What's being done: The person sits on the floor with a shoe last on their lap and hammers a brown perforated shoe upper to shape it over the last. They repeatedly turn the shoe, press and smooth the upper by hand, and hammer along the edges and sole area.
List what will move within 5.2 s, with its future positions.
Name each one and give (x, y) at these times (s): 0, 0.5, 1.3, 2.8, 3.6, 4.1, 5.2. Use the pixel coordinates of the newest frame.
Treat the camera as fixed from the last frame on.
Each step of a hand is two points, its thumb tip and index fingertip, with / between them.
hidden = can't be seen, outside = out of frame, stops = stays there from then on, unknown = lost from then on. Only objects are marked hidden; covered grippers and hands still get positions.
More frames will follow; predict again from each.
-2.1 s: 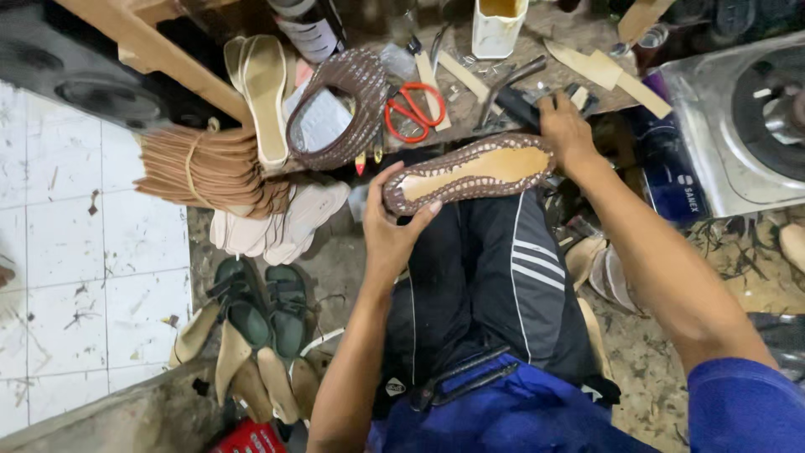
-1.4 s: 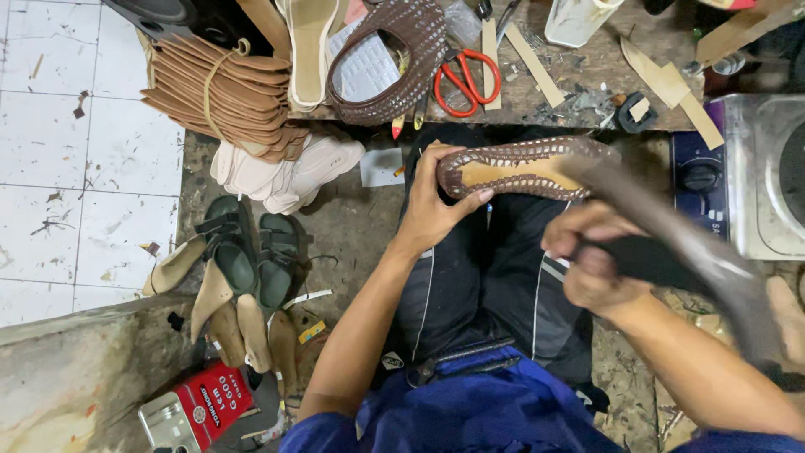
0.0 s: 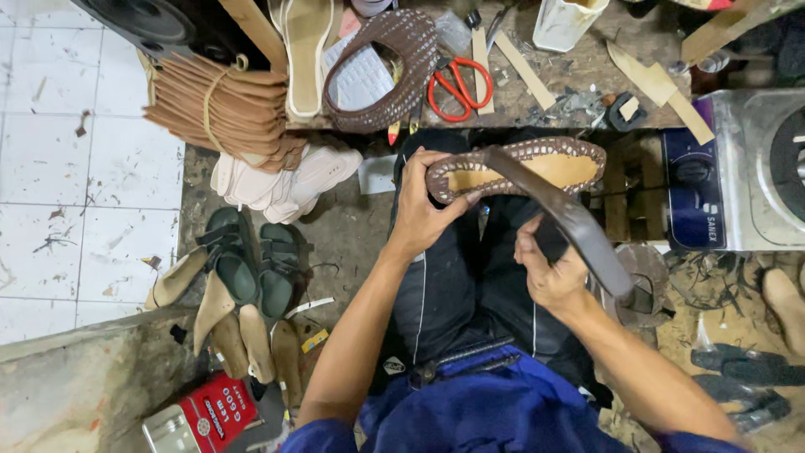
brown perforated shoe on a last: (516, 171) (521, 169) (520, 175) (523, 198) (517, 215) (516, 230) (520, 231)
black-handled cobbler's hammer: (556, 226) (493, 211) (553, 262) (538, 226) (713, 317) (735, 363) (688, 285)
left hand: (472, 198)/(446, 156) (473, 195)/(446, 155) (474, 200)/(448, 160) (466, 219)/(448, 168) (525, 251)/(530, 188) (526, 272)/(517, 187) (527, 285)/(501, 156)
right hand: (524, 228)/(529, 222) (492, 234)/(509, 217) (502, 234)/(515, 232) (524, 259)/(529, 224) (651, 348)/(641, 321) (622, 357)/(617, 329) (650, 306)/(626, 298)

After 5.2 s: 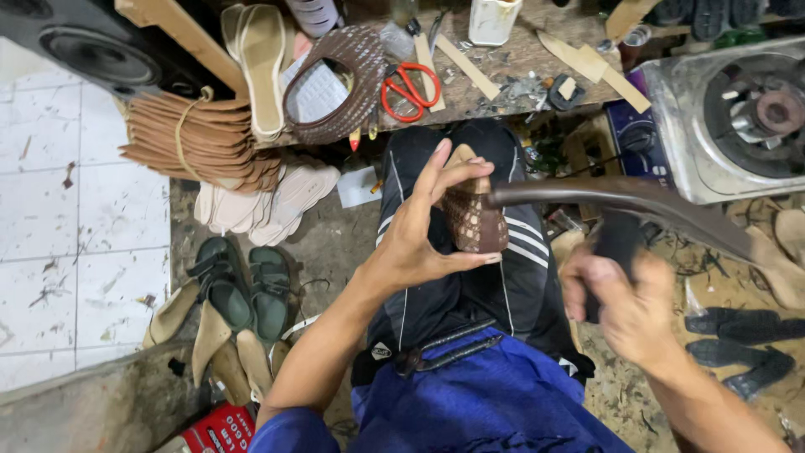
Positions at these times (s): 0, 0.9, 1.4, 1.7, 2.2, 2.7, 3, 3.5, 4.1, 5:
brown perforated shoe on a last: (475, 208) (397, 195) (392, 220) (399, 252) (415, 187) (433, 223) (457, 219) (471, 214) (439, 201) (454, 165)
black-handled cobbler's hammer: (620, 226) (620, 274) (554, 123) (526, 103) (524, 94) stops
beige cardboard strip: (618, 81) (618, 81) (618, 81) (618, 81) (618, 81) (618, 81) (618, 81) (618, 81) (618, 81) (501, 126)
left hand: (493, 260)/(443, 139) (339, 170)/(350, 169) (294, 225)/(330, 214) (350, 278)/(368, 262) (403, 244)/(400, 210) (370, 129)/(452, 138) (344, 139)/(421, 128) (400, 173)/(440, 149) (507, 202)/(505, 164) (395, 161)/(387, 144)
right hand: (604, 259)/(586, 258) (647, 284)/(560, 262) (539, 154)/(550, 152) (530, 132)/(550, 104) (412, 295)/(459, 209) (439, 303)/(470, 252) (527, 261)/(465, 240) (502, 259)/(469, 255) (597, 132)/(593, 126) (551, 137)/(553, 130)

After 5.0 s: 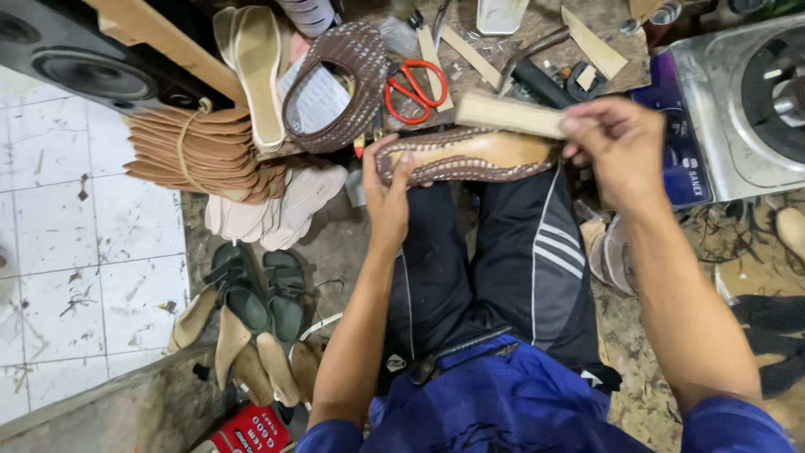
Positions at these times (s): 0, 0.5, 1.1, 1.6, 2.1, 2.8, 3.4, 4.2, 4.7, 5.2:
black-handled cobbler's hammer: (536, 79) (536, 79) (541, 83) (671, 215) (563, 269) (547, 210) (612, 195) (519, 221) (469, 251) (512, 297)
beige cardboard strip: (513, 116) (453, 154) (459, 158) (462, 153) (467, 150) (461, 148) (466, 148) (457, 151) (461, 148) (460, 182)
left hand: (405, 158)/(396, 139) (402, 158)/(395, 139) (404, 167)/(391, 149) (409, 157)/(401, 141) (413, 154)/(405, 139) (409, 151)/(399, 134) (405, 152)/(396, 136) (378, 152)/(401, 133) (380, 149)/(406, 129) (358, 157)/(388, 158)
right hand: (568, 124)/(569, 116) (493, 143)/(494, 137) (550, 112)/(569, 83) (616, 235)/(606, 208) (502, 245)/(510, 215) (527, 207)/(525, 216) (575, 188)/(569, 195) (481, 215)/(486, 208) (465, 208)/(467, 198) (520, 284)/(521, 264)

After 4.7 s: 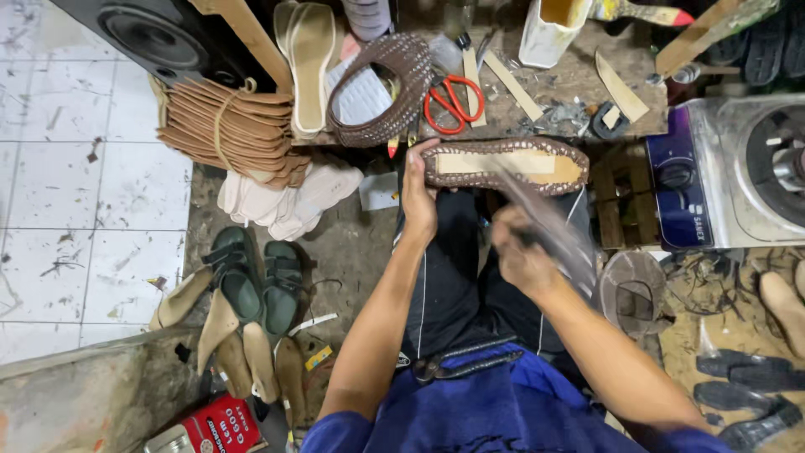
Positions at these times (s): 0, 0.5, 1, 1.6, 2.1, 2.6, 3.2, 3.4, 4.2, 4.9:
brown perforated shoe on a last: (503, 165) (492, 182) (549, 226) (646, 144) outside outside outside outside hidden hidden
black-handled cobbler's hammer: (543, 229) (534, 294) (580, 368) stops
beige cardboard strip: (493, 164) (481, 194) hidden hidden hidden hidden hidden hidden hidden hidden
wooden shoe last: hidden hidden hidden outside outside outside outside (587, 165) (516, 302) (527, 324)
left hand: (411, 155)/(436, 142) (388, 160)/(417, 165) (457, 240)/(491, 218) (459, 205)/(466, 196) (461, 220)/(471, 216) (472, 230)/(484, 226) (464, 218)/(475, 212) (482, 199)/(499, 171) (485, 280)/(504, 219) (492, 304)/(507, 242)
right hand: (492, 218)/(494, 210) (527, 301)/(529, 283) (590, 307)/(588, 275) (649, 225)/(667, 158) outside outside (684, 11)/outside (561, 242)/(612, 205) (561, 288)/(580, 223) (504, 300)/(494, 223)

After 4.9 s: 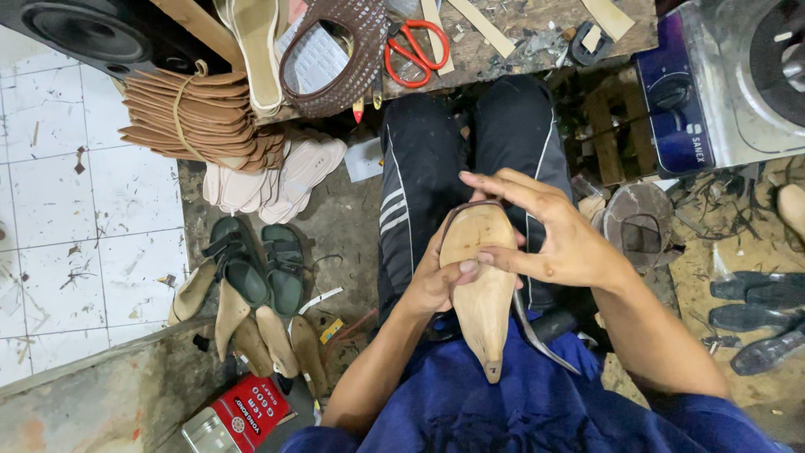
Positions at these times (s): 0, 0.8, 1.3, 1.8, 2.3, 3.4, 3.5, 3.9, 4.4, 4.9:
wooden shoe last: (481, 284) (502, 230) (487, 136) (478, 128) (478, 128) (478, 128) (478, 128) (478, 128) (478, 128) (492, 140)
brown perforated shoe upper: (336, 53) (336, 53) (336, 53) (333, 52) (269, 36) (503, 178) (511, 171) (494, 118) (492, 146) (495, 161)
left hand: (475, 263)/(488, 197) (387, 197)/(404, 158) (393, 156)/(391, 140) (310, 115)/(298, 107) (243, 98)/(238, 101) (430, 255)/(421, 256) (421, 237)/(413, 232) (355, 192)/(343, 161) (384, 206)/(378, 182) (392, 221)/(382, 204)
right hand: (486, 258)/(465, 179) (538, 181)/(534, 164) (545, 119)/(543, 122) (557, 165)/(576, 140) (563, 164)/(576, 144) (606, 161)/(597, 158) (607, 160)/(596, 162) (620, 97)/(619, 105) (562, 123)/(575, 134) (575, 147)/(580, 153)

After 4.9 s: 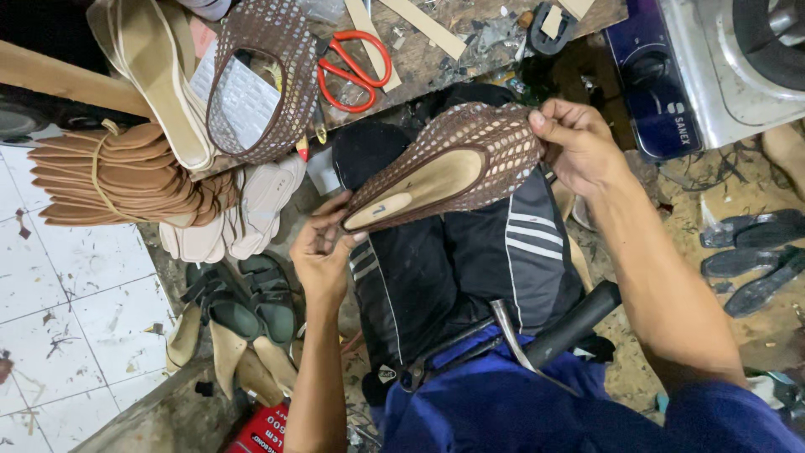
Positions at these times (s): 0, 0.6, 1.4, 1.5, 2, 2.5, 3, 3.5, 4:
wooden shoe last: (434, 181) (446, 225) (452, 225) (455, 224) (462, 223) (460, 224) (543, 226) (555, 294) (436, 219)
brown perforated shoe upper: (453, 164) (475, 168) (494, 168) (497, 170) (498, 170) (496, 174) (498, 191) (464, 208) (364, 150)
dark metal lasting pincers: (447, 354) (447, 354) (447, 354) (447, 354) (447, 354) (447, 354) (447, 354) (447, 354) (427, 353)
left hand: (358, 234)/(343, 218) (403, 233)/(391, 203) (436, 254)/(426, 217) (440, 254)/(428, 217) (446, 257)/(432, 218) (407, 247)/(398, 217) (407, 247)/(398, 211) (549, 220)/(571, 177) (343, 146)/(310, 88)
right hand: (539, 119)/(546, 126) (575, 132)/(573, 136) (595, 129)/(598, 137) (592, 128)/(597, 142) (591, 129)/(595, 140) (594, 135)/(598, 142) (589, 166)/(593, 170) (589, 185)/(588, 198) (425, 345)/(430, 318)

